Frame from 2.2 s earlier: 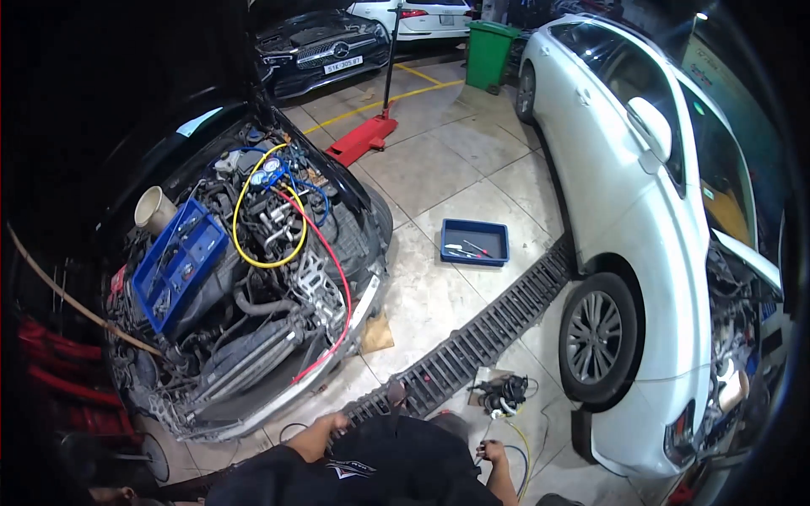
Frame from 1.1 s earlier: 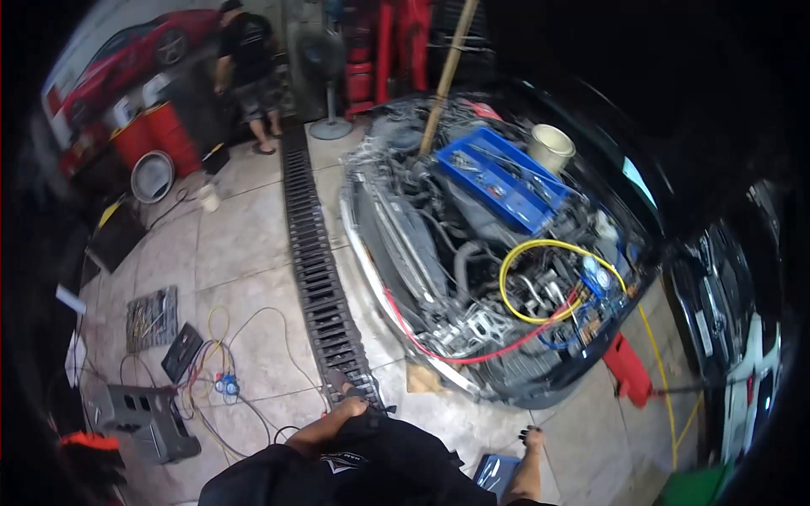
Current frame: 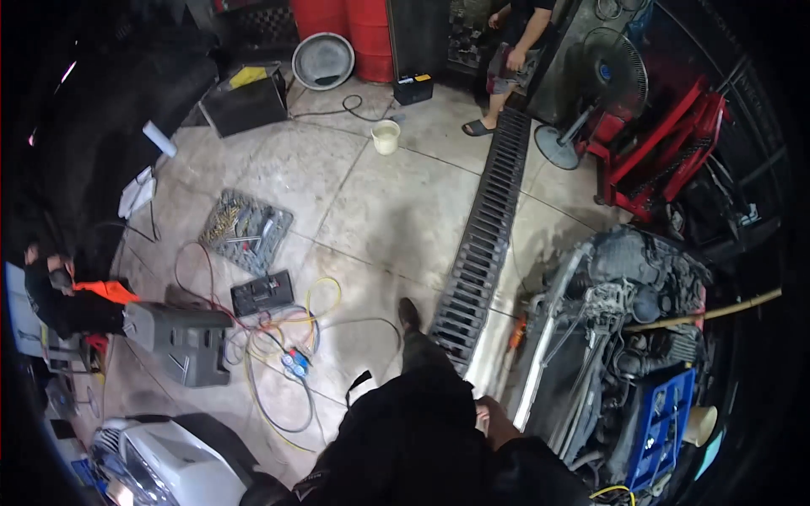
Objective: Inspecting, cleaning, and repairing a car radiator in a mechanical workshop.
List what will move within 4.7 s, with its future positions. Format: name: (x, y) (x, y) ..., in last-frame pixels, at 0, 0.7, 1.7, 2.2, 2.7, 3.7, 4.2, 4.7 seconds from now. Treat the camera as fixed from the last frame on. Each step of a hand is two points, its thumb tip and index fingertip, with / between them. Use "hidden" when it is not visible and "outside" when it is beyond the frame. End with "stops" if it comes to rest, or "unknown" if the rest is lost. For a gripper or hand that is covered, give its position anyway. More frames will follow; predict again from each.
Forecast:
left hand: (343, 426)/(348, 427) (295, 218)/(301, 225) (297, 153)/(300, 160) (280, 182)/(282, 187) (281, 230)/(286, 232) (279, 143)/(276, 157) (280, 166)/(285, 173) (279, 190)/(286, 195)
right hand: (484, 404)/(485, 408) (388, 183)/(393, 188) (374, 155)/(376, 159) (387, 193)/(392, 192) (370, 155)/(374, 161) (386, 160)/(389, 168) (371, 144)/(374, 150) (370, 143)/(372, 149)

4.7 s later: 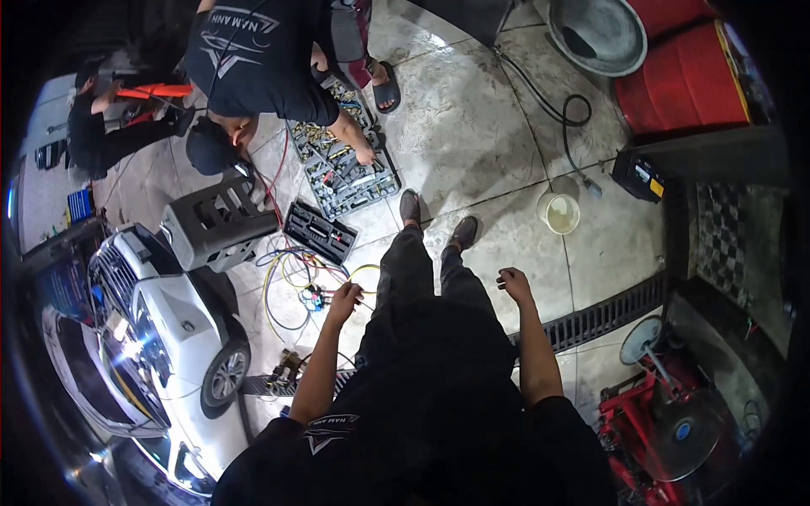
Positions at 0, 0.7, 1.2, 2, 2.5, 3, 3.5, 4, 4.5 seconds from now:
black car radiator (condenser): (463, 15) (463, 15) (463, 15) (463, 15) (463, 15) outside outside (444, 7) (456, 54)
left hand: (357, 285)/(362, 291) (369, 296)/(375, 299) (372, 307)/(377, 310) (380, 293)/(381, 296) (392, 236)/(394, 242) (440, 141)/(416, 125) (439, 124)/(416, 110) (445, 141)/(422, 124) (441, 195)/(417, 175)
right hand: (501, 271)/(498, 271) (516, 261)/(514, 259) (524, 277)/(521, 276) (524, 282)/(521, 282) (524, 188)/(521, 189) outside outside (463, 8)/(466, 5) (496, 67)/(499, 64)

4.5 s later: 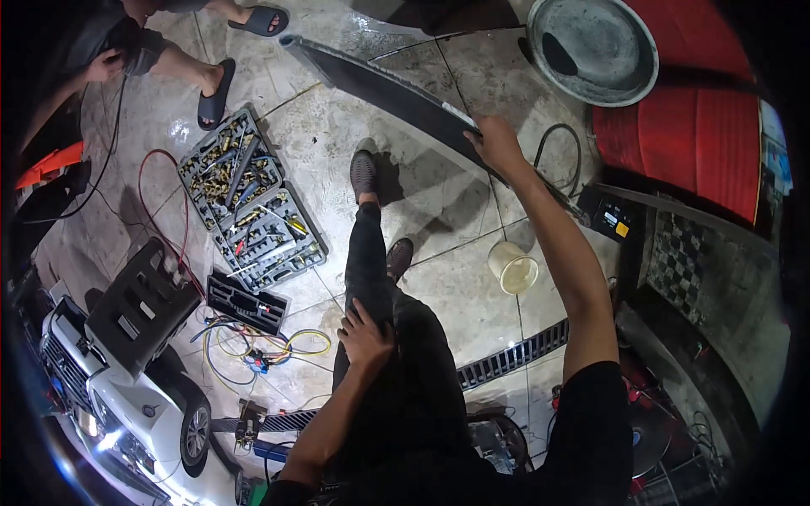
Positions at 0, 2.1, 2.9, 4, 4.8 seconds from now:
black car radiator (condenser): (405, 105) (403, 173) (414, 155) (418, 163) (410, 154)
left hand: (386, 325)/(352, 300) (351, 211)/(345, 194) (395, 197)/(373, 187) (391, 201)/(370, 190) (405, 200)/(388, 179)
right hand: (469, 132)/(474, 124) (408, 210)/(424, 197) (432, 184)/(447, 186) (445, 194)/(455, 189) (502, 245)/(499, 235)

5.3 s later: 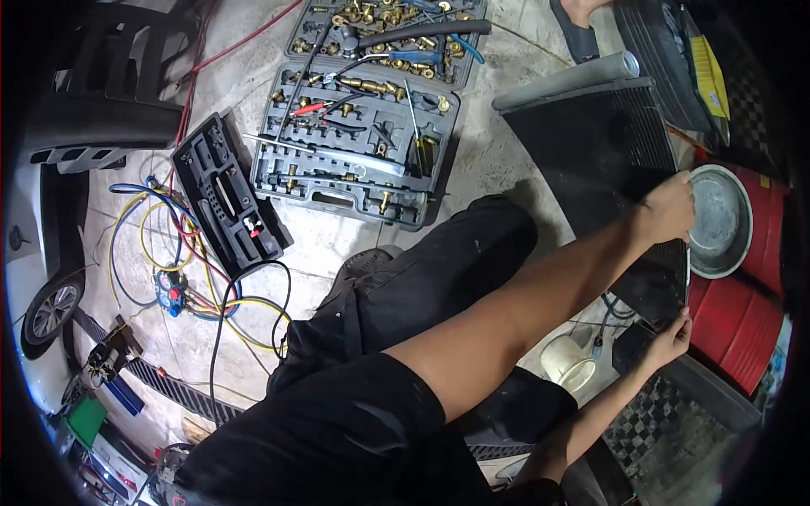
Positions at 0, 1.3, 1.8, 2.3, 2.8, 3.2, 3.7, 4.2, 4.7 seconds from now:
black car radiator (condenser): (616, 196) (615, 198) (652, 255) (649, 258) (641, 239) (635, 235) (648, 257) (640, 267) (646, 275)
left hand: (681, 242)/(678, 209) (676, 238)/(672, 207) (680, 225)/(669, 194) (672, 226)/(665, 203) (675, 241)/(666, 211) (676, 245)/(669, 214) (673, 229)/(670, 204) (673, 227)/(671, 201) (674, 220)/(675, 190)
right hand: (686, 310)/(678, 303) (690, 319)/(680, 310) (658, 303)/(678, 300) (656, 302)/(682, 299) (659, 299)/(688, 293) (657, 295)/(684, 291) (653, 288)/(683, 283) (648, 286)/(682, 287) (644, 257)/(680, 273)

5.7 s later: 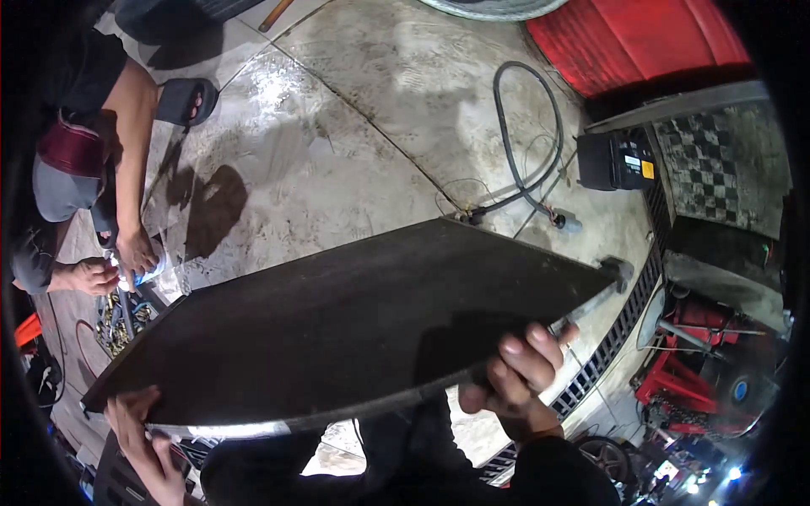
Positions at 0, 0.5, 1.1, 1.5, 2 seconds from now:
black car radiator (condenser): (354, 329) (350, 316) (183, 377) (215, 369) (223, 365)
left hand: (160, 430)/(138, 391) (162, 423)/(157, 384) (179, 396)/(160, 378) (178, 374)/(157, 353) (147, 362)/(146, 340)
right hand: (464, 388)/(478, 368) (492, 399)/(513, 392) (479, 347)/(505, 298) (482, 314)/(506, 246) (464, 311)/(494, 247)

